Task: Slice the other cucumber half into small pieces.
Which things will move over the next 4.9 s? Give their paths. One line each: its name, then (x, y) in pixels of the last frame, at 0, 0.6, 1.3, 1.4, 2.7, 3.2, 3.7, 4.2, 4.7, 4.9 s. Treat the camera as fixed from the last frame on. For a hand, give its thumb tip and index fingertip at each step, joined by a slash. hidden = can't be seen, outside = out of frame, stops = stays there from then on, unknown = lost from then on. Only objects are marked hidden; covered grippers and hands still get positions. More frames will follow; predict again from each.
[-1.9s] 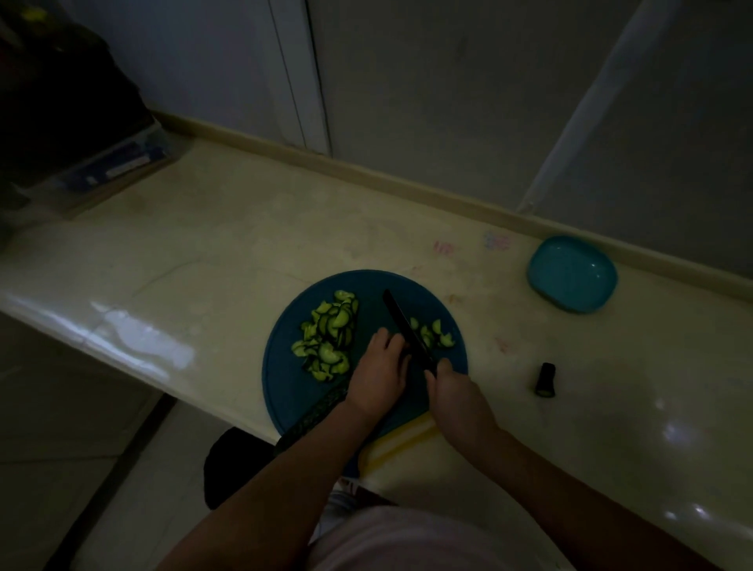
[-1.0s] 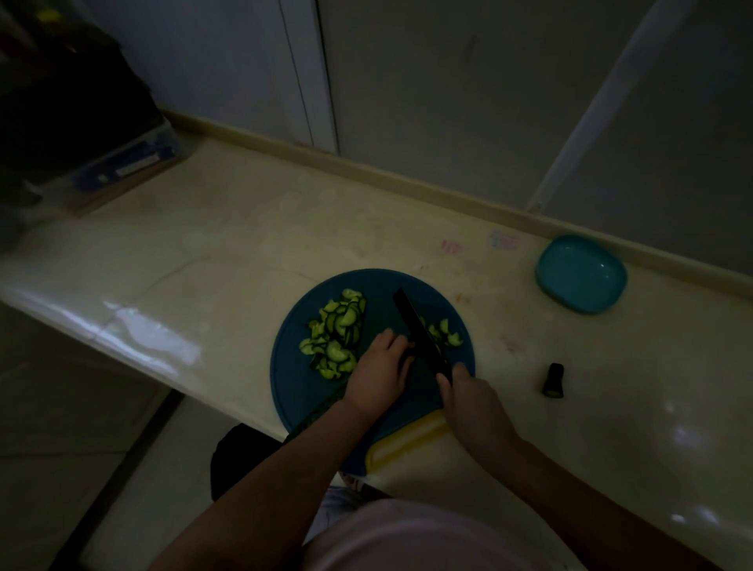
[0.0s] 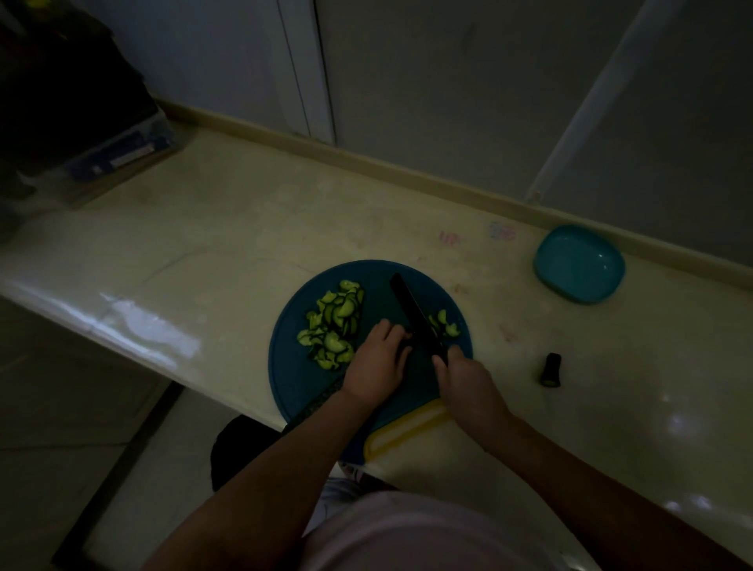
right hand: (434, 353)/(445, 362) (432, 359)/(440, 364) (435, 360)/(444, 370) (434, 362)/(444, 370) (433, 360)/(441, 370) (432, 363)/(441, 373) (424, 355)/(432, 365) (431, 361)/(439, 370) (426, 362)/(434, 374) (422, 356)/(430, 368)

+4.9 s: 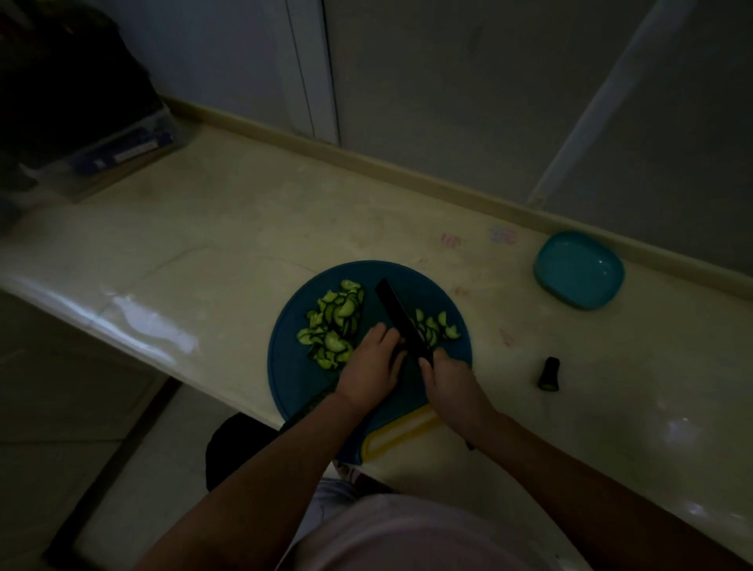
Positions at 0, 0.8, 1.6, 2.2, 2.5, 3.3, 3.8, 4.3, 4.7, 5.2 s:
right hand: (422, 358)/(430, 370) (431, 367)/(437, 380) (423, 360)/(430, 373) (429, 365)/(438, 381) (427, 368)/(435, 383) (422, 368)/(429, 383) (426, 369)/(434, 384) (426, 370)/(433, 388) (424, 370)/(431, 388) (418, 361)/(424, 376)

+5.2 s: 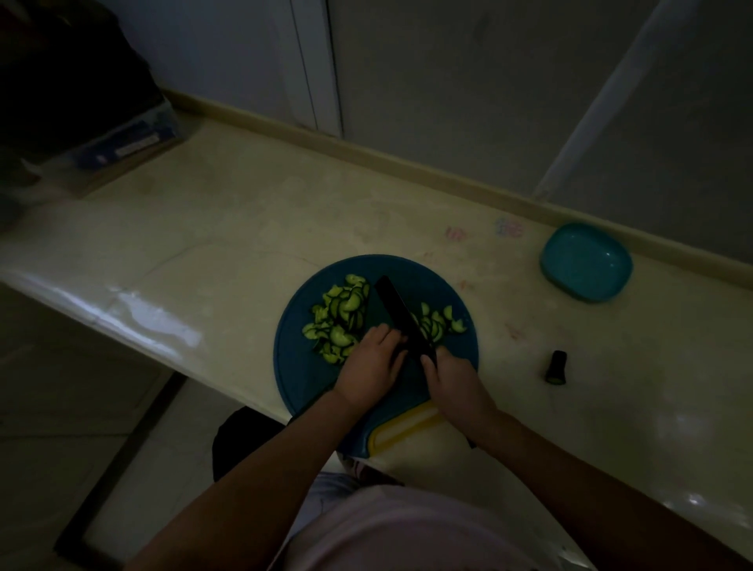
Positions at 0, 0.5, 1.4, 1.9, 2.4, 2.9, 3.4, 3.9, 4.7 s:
right hand: (425, 355)/(431, 370) (430, 361)/(437, 378) (420, 355)/(427, 370) (428, 363)/(436, 381) (429, 365)/(436, 386) (419, 360)/(427, 378) (426, 362)/(434, 382) (426, 366)/(435, 383) (421, 362)/(430, 379)

